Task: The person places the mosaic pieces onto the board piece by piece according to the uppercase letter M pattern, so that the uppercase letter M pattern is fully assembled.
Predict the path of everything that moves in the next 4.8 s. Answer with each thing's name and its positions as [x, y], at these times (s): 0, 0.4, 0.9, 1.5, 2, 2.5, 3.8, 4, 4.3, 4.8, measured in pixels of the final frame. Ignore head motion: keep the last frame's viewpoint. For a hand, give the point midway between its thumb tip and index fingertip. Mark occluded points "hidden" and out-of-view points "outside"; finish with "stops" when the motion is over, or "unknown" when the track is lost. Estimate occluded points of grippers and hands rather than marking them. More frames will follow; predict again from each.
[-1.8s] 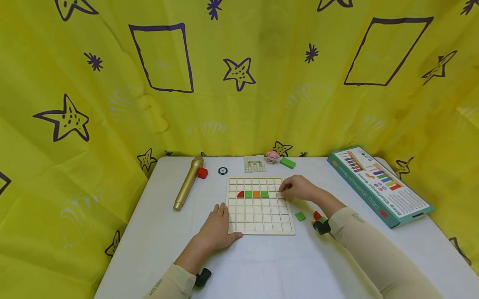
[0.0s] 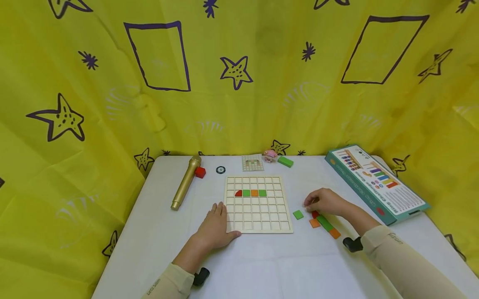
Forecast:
red quarter-circle mosaic piece: [315, 214] [315, 214] [315, 214] [315, 213] [315, 212] [313, 206] [292, 189] [289, 189] [286, 188] [280, 188]
right hand: [309, 209] [312, 211] [317, 215] [318, 216] [319, 216] [315, 209] [297, 190] [294, 189] [291, 189] [284, 188]

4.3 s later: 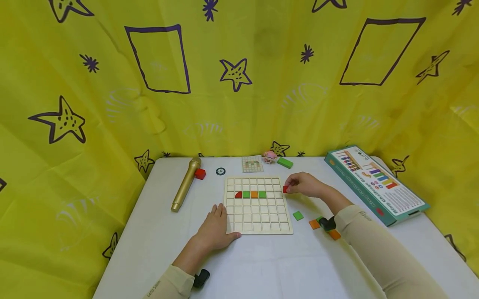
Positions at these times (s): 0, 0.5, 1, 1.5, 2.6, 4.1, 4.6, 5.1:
red quarter-circle mosaic piece: [286, 189] [280, 189] [274, 191] [271, 193] stops
right hand: [290, 189] [284, 189] [278, 190] [275, 191] [272, 194] [291, 202] [299, 210] [302, 214]

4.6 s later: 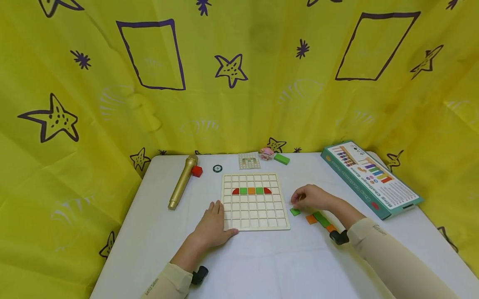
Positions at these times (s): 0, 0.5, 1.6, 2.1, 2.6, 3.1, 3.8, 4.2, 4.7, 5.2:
green square mosaic piece: [295, 211] [295, 211] [296, 211] [297, 210] [292, 202] [284, 197] [268, 194] [261, 193] [251, 194] [244, 194]
right hand: [296, 206] [299, 210] [300, 211] [300, 209] [296, 200] [288, 195] [273, 192] [265, 191] [257, 191] [249, 191]

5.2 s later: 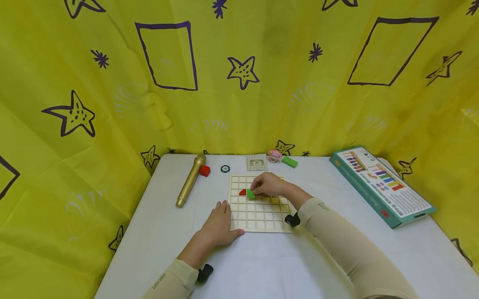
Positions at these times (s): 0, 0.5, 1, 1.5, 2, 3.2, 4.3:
right hand: [256, 193] [250, 195] [247, 197] [247, 199] [247, 199] [270, 199] [295, 204]

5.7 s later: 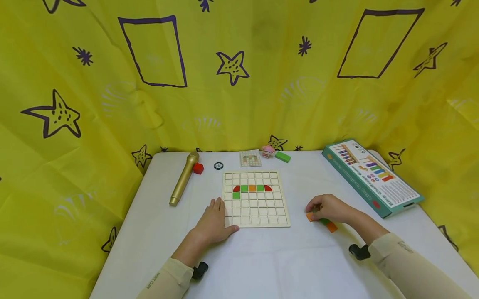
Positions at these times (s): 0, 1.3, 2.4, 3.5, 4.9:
orange square mosaic piece: [311, 216] [308, 215] [288, 199] [261, 192] [237, 203]
right hand: [311, 216] [309, 217] [291, 198] [263, 192] [240, 200]

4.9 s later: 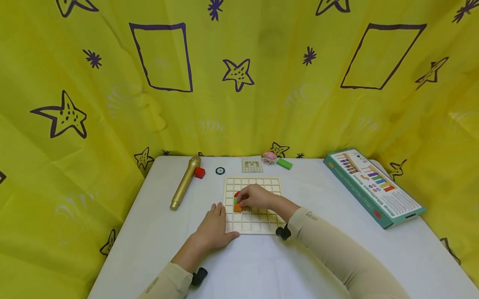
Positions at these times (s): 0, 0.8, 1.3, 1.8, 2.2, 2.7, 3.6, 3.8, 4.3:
right hand: [242, 205] [240, 209] [241, 210] [248, 207] [260, 205] [277, 204] [302, 209] [307, 211] [315, 217]

